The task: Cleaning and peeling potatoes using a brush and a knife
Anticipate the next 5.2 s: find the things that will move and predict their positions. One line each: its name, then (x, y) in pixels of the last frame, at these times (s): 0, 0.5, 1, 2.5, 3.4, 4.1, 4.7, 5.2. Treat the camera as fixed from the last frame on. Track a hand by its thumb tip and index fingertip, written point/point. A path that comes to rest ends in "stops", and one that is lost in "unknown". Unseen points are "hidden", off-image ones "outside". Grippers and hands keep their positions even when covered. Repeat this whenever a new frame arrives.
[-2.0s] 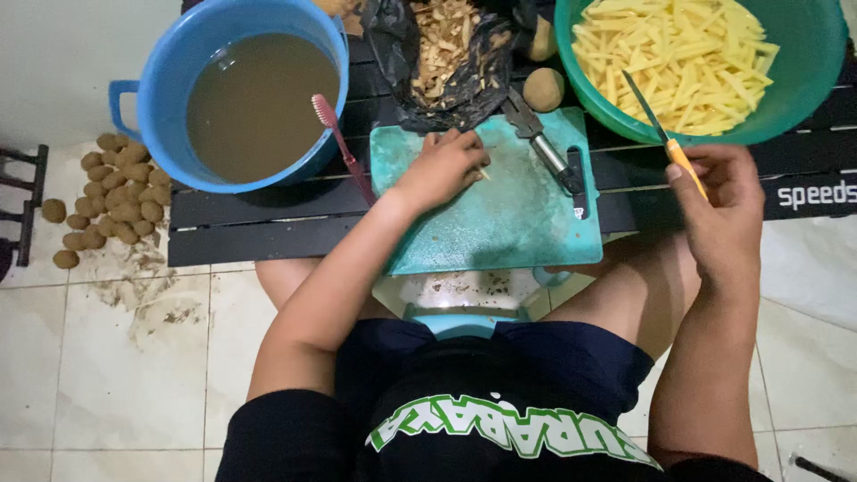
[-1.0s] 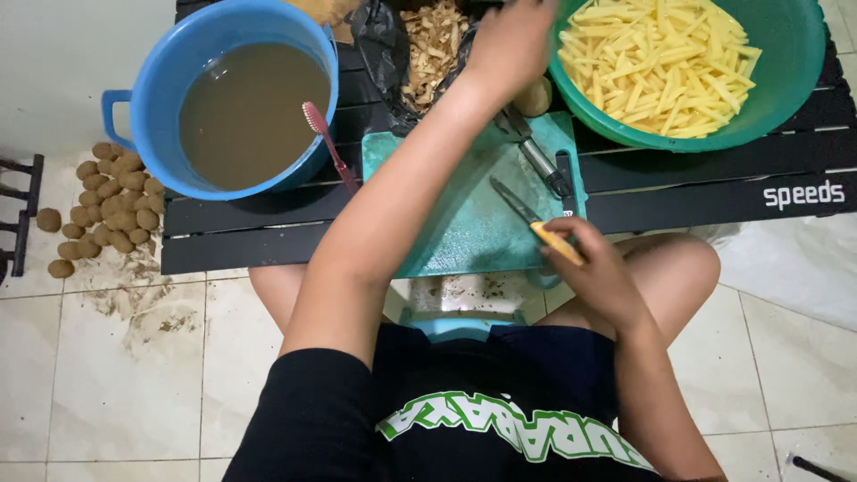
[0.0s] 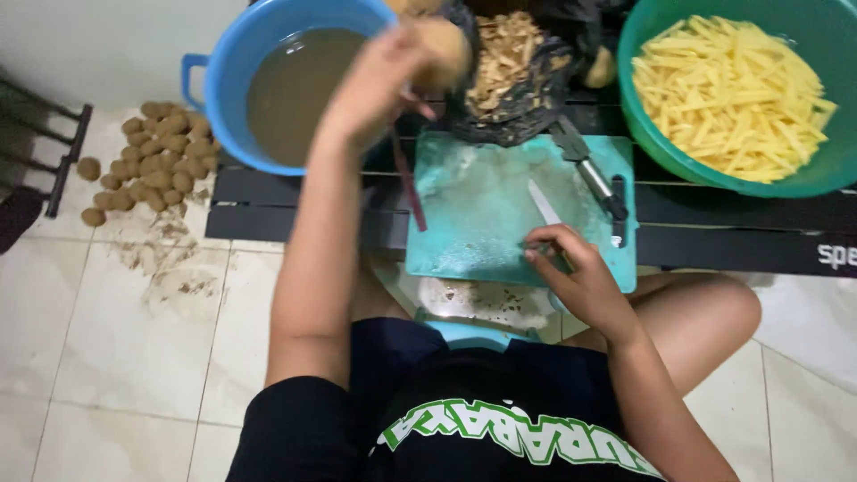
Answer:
knife with yellow handle: (556, 230) (516, 250) stops
pink toothbrush: (404, 171) (404, 171) (407, 150) (298, 118) (313, 142) (293, 147) (299, 144) (304, 131)
whole potato: (439, 54) (358, 86) hidden (328, 103) (315, 94) (310, 93) (316, 96) (320, 93)
left hand: (434, 57)/(442, 51) (365, 104)/(358, 75) (370, 88)/(367, 98) (299, 72)/(324, 75) (276, 73)/(308, 71) (274, 75)/(301, 71) (284, 67)/(304, 77) (291, 71)/(307, 85)
right hand: (529, 254)/(524, 244) (423, 204)/(441, 170) (437, 183)/(433, 180) (363, 149)/(357, 127) (372, 175)/(367, 154) (360, 171)/(351, 150) (364, 169)/(355, 150) (360, 163)/(352, 143)

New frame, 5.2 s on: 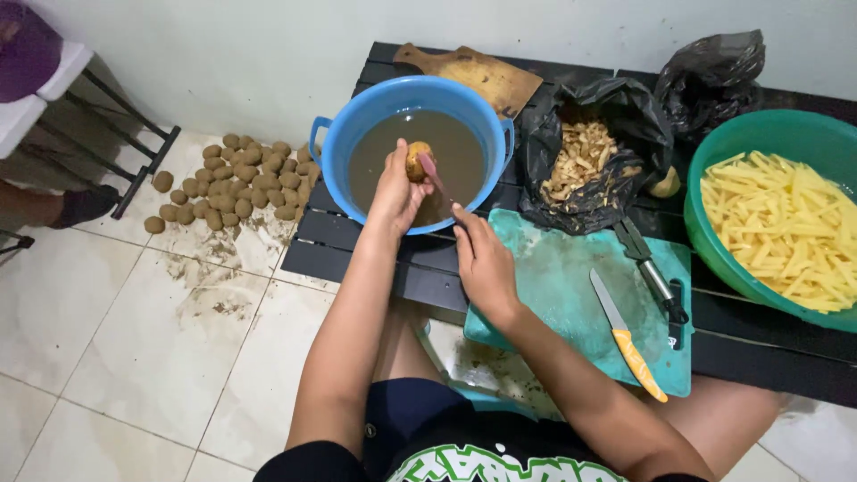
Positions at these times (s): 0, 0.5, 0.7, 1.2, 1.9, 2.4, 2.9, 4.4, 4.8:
pink toothbrush: (449, 202) (448, 197) (456, 177) (435, 185) (447, 202) (449, 196) (446, 189) (456, 179) (453, 185)
left hand: (401, 141)/(408, 152) (400, 142)/(410, 150) (416, 145)/(422, 151) (405, 142)/(414, 151) (400, 143)/(410, 151) (404, 144)/(411, 154) (404, 145)/(428, 154) stops
right hand: (457, 228)/(451, 210) (457, 229)/(450, 211) (467, 210)/(463, 191) (449, 217)/(442, 199) (457, 231)/(452, 213) (460, 226)/(454, 208) (457, 220)/(452, 204) stops

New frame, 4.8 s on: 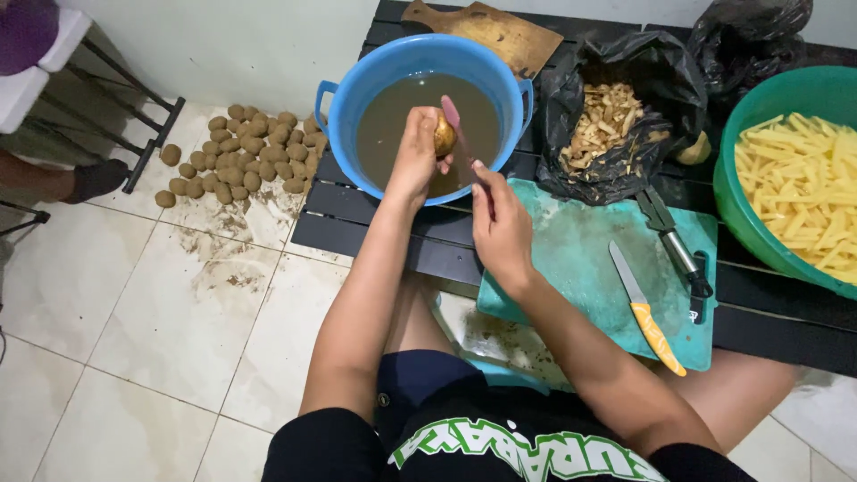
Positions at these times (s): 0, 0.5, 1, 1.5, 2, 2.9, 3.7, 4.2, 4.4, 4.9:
pink toothbrush: (469, 153) (470, 150) (467, 150) (460, 146) (463, 146) (461, 146) (456, 176) (463, 171) (459, 153) (461, 146)
whole potato: (441, 133) (444, 133) (440, 133) (436, 130) (437, 131) (435, 128) (423, 129) (430, 131) stops
left hand: (429, 113)/(440, 117) (432, 109)/(442, 118) (421, 103)/(445, 120) (416, 105)/(452, 123) (418, 104)/(444, 118) (413, 102)/(450, 118) (403, 106)/(438, 121) (412, 105)/(442, 124) stops
right hand: (477, 189)/(475, 173) (477, 184)/(476, 168) (474, 187)/(473, 171) (471, 184)/(468, 166) (474, 184)/(472, 166) (473, 180)/(468, 162) (470, 207)/(464, 186) (475, 200)/(470, 180) (472, 189)/(467, 170) (472, 184)/(469, 164)

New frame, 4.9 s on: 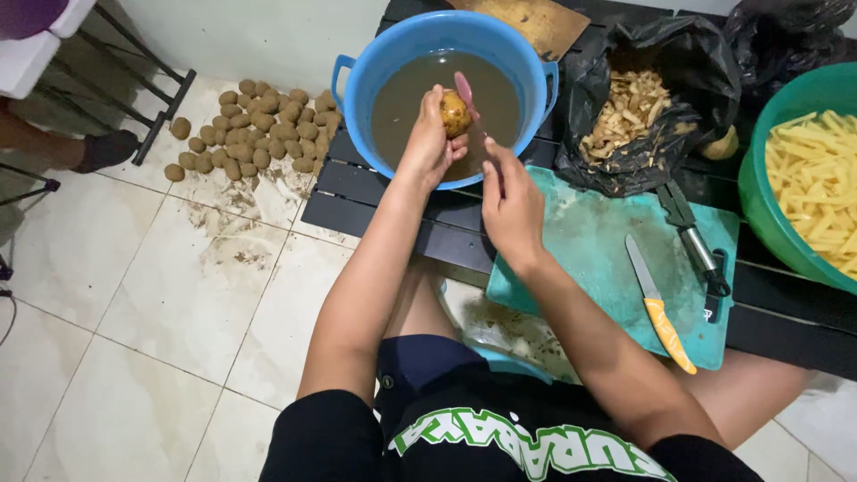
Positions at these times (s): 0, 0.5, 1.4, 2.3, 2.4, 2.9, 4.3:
pink toothbrush: (481, 131) (478, 144) (478, 157) (477, 160) (478, 150) stops
right hand: (490, 171)/(487, 150) (489, 184)/(485, 163) (486, 188)/(483, 170) (488, 194)/(484, 174) (487, 185)/(484, 168) (487, 181)/(482, 160) (492, 185)/(488, 165)

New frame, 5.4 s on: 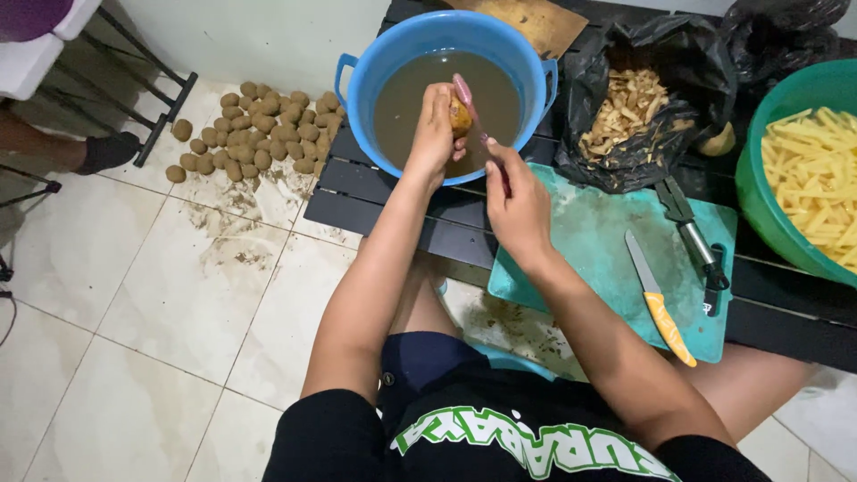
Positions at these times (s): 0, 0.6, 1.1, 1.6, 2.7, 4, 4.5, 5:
pink toothbrush: (482, 133) (486, 158) (487, 157) (486, 151) (482, 141) (493, 114) (524, 107) (528, 95)
whole potato: (458, 114) (459, 111) (460, 111) (457, 114) (452, 111) (438, 133) (454, 134) (458, 93)
left hand: (444, 88)/(459, 98) (442, 87)/(462, 92) (442, 87)/(463, 90) (439, 85)/(455, 94) (435, 82)/(449, 96) (445, 149)/(435, 109) (455, 121)/(451, 121) (454, 66)/(459, 77)
right hand: (493, 169)/(489, 150) (497, 191)/(492, 171) (500, 191)/(496, 174) (496, 183)/(493, 167) (494, 175)/(490, 159) (500, 124)/(497, 119) (530, 109)/(521, 103) (541, 112)/(530, 103)

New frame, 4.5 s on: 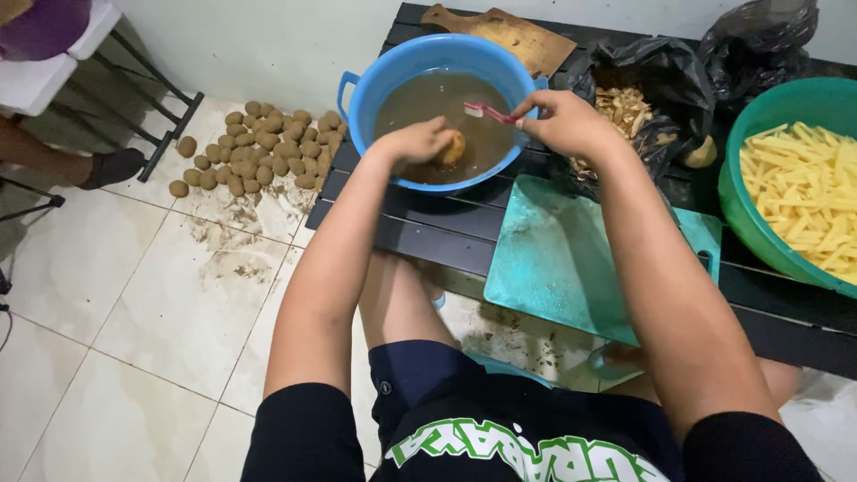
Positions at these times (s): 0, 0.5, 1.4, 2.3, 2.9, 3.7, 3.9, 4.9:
pink toothbrush: (516, 120) (519, 109) (486, 153) (483, 142) (486, 131) (528, 100) (522, 142) (528, 130)
whole potato: (451, 147) (454, 108) (451, 123) (448, 123) (425, 116) (428, 115) (429, 115) (452, 119)
left hand: (452, 134)/(448, 135) (451, 83)/(455, 93) (445, 104)/(449, 106) (437, 103)/(441, 106) (419, 97)/(414, 99) (420, 100)/(419, 103) (421, 99)/(418, 100) (447, 116)/(451, 89)
right hand: (521, 122)/(514, 117) (532, 124)/(521, 116) (496, 182)/(493, 165) (495, 161)/(491, 148) (492, 140)/(491, 135) (552, 120)/(545, 110) (543, 164)/(532, 150) (542, 159)/(535, 147)

